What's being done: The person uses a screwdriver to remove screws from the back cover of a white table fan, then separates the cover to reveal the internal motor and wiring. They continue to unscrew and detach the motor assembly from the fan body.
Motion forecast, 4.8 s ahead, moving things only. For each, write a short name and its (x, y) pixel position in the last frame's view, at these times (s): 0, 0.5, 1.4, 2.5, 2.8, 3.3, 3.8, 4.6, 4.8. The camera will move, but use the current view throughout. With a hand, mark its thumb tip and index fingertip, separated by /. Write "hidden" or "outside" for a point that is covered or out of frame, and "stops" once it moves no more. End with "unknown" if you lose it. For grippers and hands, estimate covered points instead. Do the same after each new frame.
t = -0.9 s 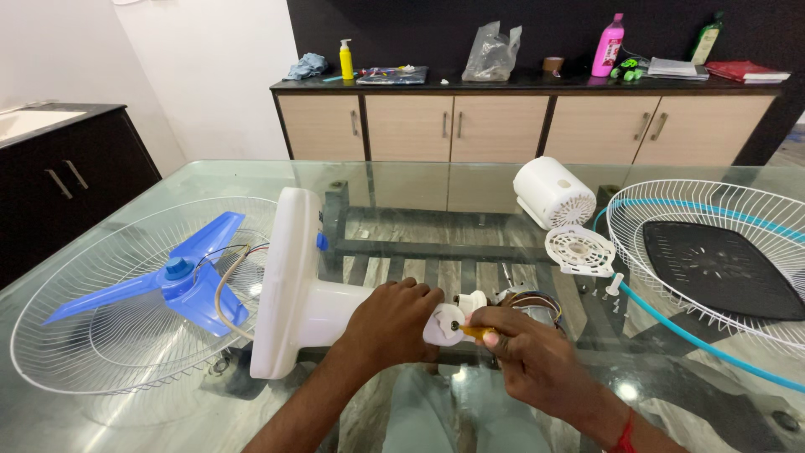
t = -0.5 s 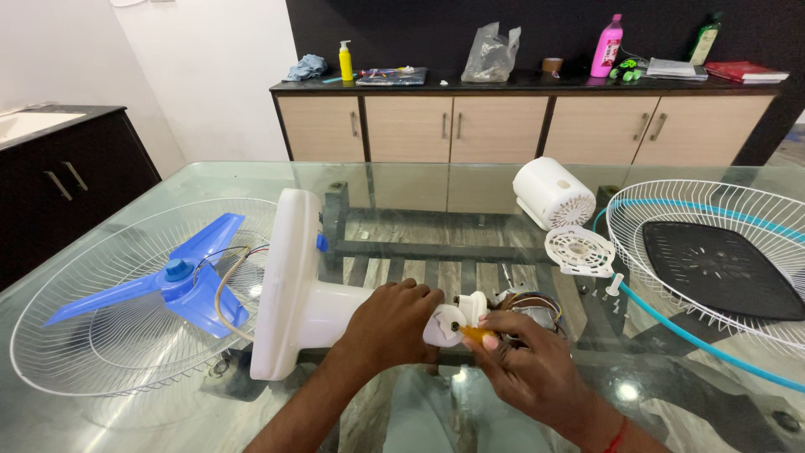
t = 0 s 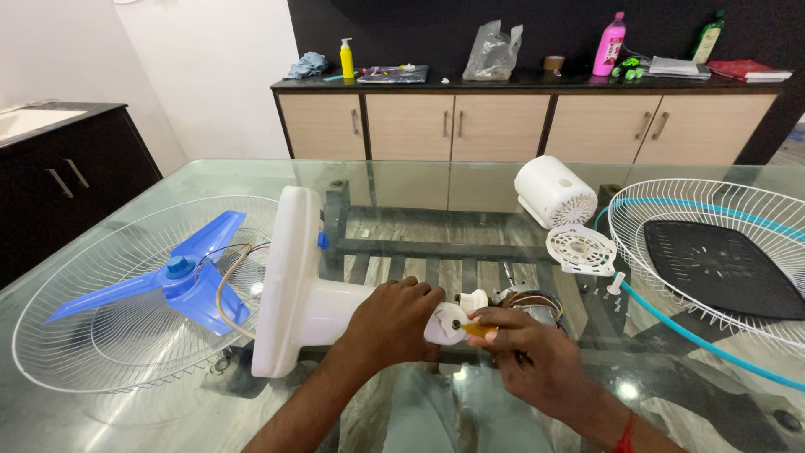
right hand: (478, 345)/(494, 335) (492, 345)/(480, 334) (473, 349)/(479, 319) (485, 345)/(476, 330) (494, 342)/(483, 320) (470, 349)/(470, 324) (501, 347)/(481, 337) (474, 347)/(468, 318) (489, 344)/(463, 318)

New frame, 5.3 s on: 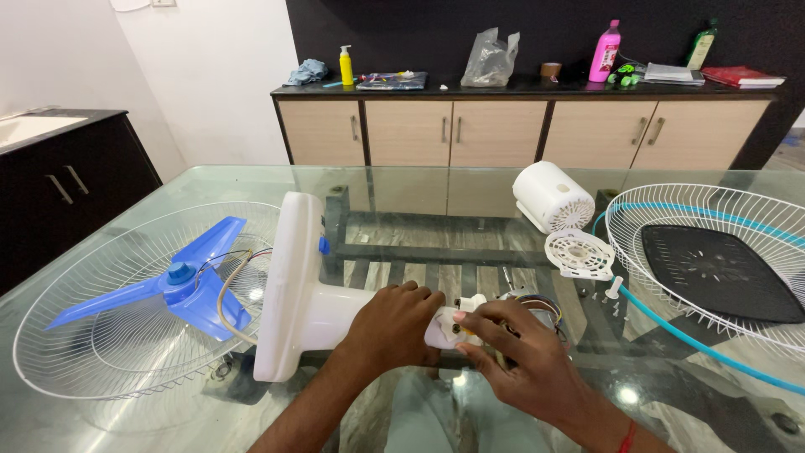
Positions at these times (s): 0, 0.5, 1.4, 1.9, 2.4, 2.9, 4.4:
right hand: (462, 352)/(461, 316) (479, 348)/(463, 324) (468, 345)/(467, 307) (481, 338)/(462, 311) (466, 354)/(450, 323) (479, 348)/(450, 310) (492, 347)/(475, 337)

